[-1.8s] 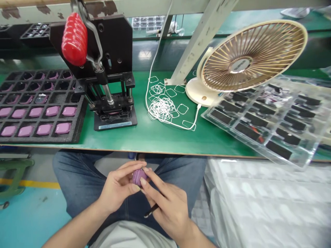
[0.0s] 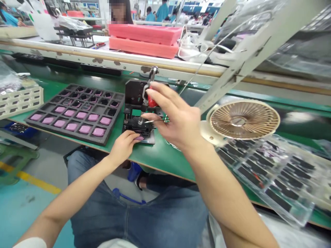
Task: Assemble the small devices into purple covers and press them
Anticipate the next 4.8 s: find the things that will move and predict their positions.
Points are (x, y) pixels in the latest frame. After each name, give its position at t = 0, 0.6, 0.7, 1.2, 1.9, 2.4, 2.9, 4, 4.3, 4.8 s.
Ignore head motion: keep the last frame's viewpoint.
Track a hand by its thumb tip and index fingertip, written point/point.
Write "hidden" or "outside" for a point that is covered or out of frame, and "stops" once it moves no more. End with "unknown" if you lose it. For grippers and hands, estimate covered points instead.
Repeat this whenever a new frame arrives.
black tweezers: (151, 121) (161, 137) (151, 142) (150, 146) (149, 153) hidden hidden (193, 139) (171, 164) (159, 186)
red-handled press lever: (152, 98) (160, 38) (160, 38) (160, 38) (160, 38) (160, 38) hidden (151, 96) stops
purple-covered device: (139, 138) (135, 136) (135, 140) (125, 132) (138, 127) (136, 128) (135, 128) hidden hidden hidden
purple-covered device: hidden (137, 127) (137, 127) (138, 128) (137, 140) (96, 109) (99, 109) stops
small device with yellow-edged battery: (86, 107) (86, 107) (86, 107) (86, 107) hidden hidden hidden hidden (97, 129) (132, 170)
left hand: (138, 138)/(141, 135) (136, 140)/(137, 133) (135, 143)/(137, 139) (125, 133)/(127, 129) (139, 138)/(143, 130) unknown
right hand: (150, 109)/(150, 94) (155, 128)/(152, 129) (150, 135)/(147, 131) (139, 131)/(136, 125) (133, 142)/(135, 133) (93, 109)/(97, 108) unknown

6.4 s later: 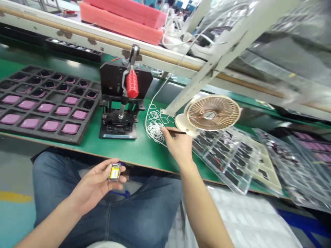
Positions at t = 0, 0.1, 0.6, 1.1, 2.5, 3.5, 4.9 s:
black tweezers: (177, 132) (185, 131) (257, 142) (238, 141) (164, 177) (138, 179) hidden
small device with yellow-edged battery: (114, 172) (116, 174) (117, 178) (124, 187) (123, 170) (119, 169) (135, 191)
left hand: (112, 167)/(118, 160) (113, 169)/(120, 163) (116, 171)/(118, 167) (123, 179)/(126, 175) (121, 168)/(124, 161) (118, 176)/(115, 165) (140, 191)/(136, 177)
right hand: (165, 125)/(165, 128) (169, 124)/(168, 129) (243, 143)/(242, 143) (231, 143)/(231, 142) (142, 172)/(140, 171) (122, 174)/(123, 179) outside

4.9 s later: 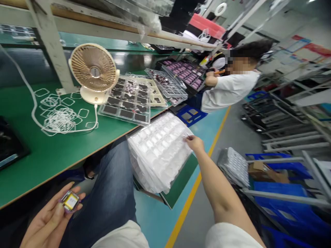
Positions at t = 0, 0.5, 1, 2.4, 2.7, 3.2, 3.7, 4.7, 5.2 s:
black tweezers: hidden (106, 175) (86, 195) (58, 237) (55, 196) hidden outside (23, 180) hidden
small device with yellow-edged battery: (70, 201) (77, 204) (41, 223) (33, 228) (30, 218) outside outside outside hidden
purple cover: hidden (87, 185) (61, 198) (35, 223) (29, 214) outside outside outside hidden
left hand: (68, 200)/(71, 184) (76, 207)/(84, 186) (38, 232)/(46, 203) (22, 230)/(26, 220) (39, 225)/(14, 217) outside outside outside unknown
right hand: (186, 136)/(190, 139) (83, 186)/(92, 186) (62, 207)/(62, 199) (42, 227)/(52, 228) (20, 217)/(50, 214) unknown

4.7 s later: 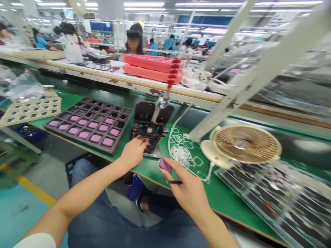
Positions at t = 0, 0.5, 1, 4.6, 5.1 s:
black tweezers: (175, 182) (176, 135) (178, 58) hidden outside
purple-covered device: (165, 165) (99, 115) (99, 118) stops
right hand: (165, 170)/(164, 159) (97, 116)/(100, 113) (146, 57)/(155, 64) (304, 146)/(309, 151) outside

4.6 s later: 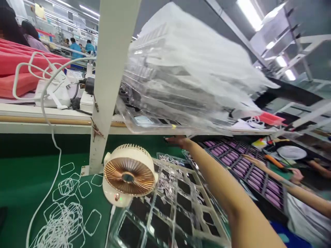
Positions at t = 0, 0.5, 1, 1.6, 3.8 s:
right hand: (165, 137)/(168, 140) outside unknown

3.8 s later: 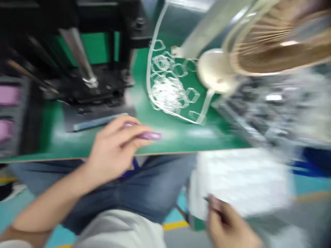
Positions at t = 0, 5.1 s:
small device with yellow-edged battery: (132, 127) (154, 148)
purple cover: (149, 136) (174, 148)
left hand: (146, 132)/(157, 130) (175, 153)/(177, 146)

